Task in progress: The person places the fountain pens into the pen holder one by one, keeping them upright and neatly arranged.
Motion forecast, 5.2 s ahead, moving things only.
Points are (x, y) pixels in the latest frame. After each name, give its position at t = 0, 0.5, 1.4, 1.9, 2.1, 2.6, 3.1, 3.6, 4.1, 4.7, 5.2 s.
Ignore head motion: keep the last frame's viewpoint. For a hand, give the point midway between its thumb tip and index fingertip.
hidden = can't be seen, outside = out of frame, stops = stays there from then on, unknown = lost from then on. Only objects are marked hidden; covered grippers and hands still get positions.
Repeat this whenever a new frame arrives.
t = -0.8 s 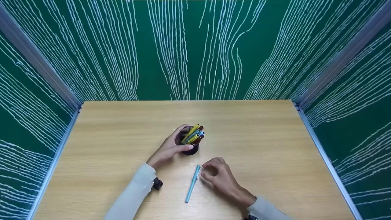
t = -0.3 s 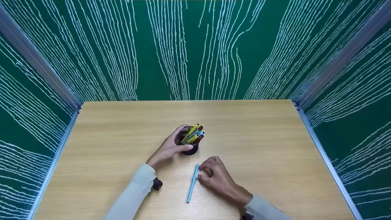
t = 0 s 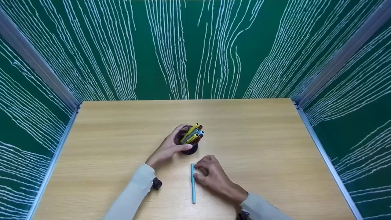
light blue fountain pen: (193, 183) (195, 183) (194, 181) (193, 182) (193, 181) (192, 172) (191, 162) (189, 154) (189, 143) (194, 129) (194, 132)
right hand: (202, 170) (195, 173) (197, 178) (196, 182) (196, 181) (197, 171) (197, 161) (196, 152) (197, 140) (203, 126) (205, 128)

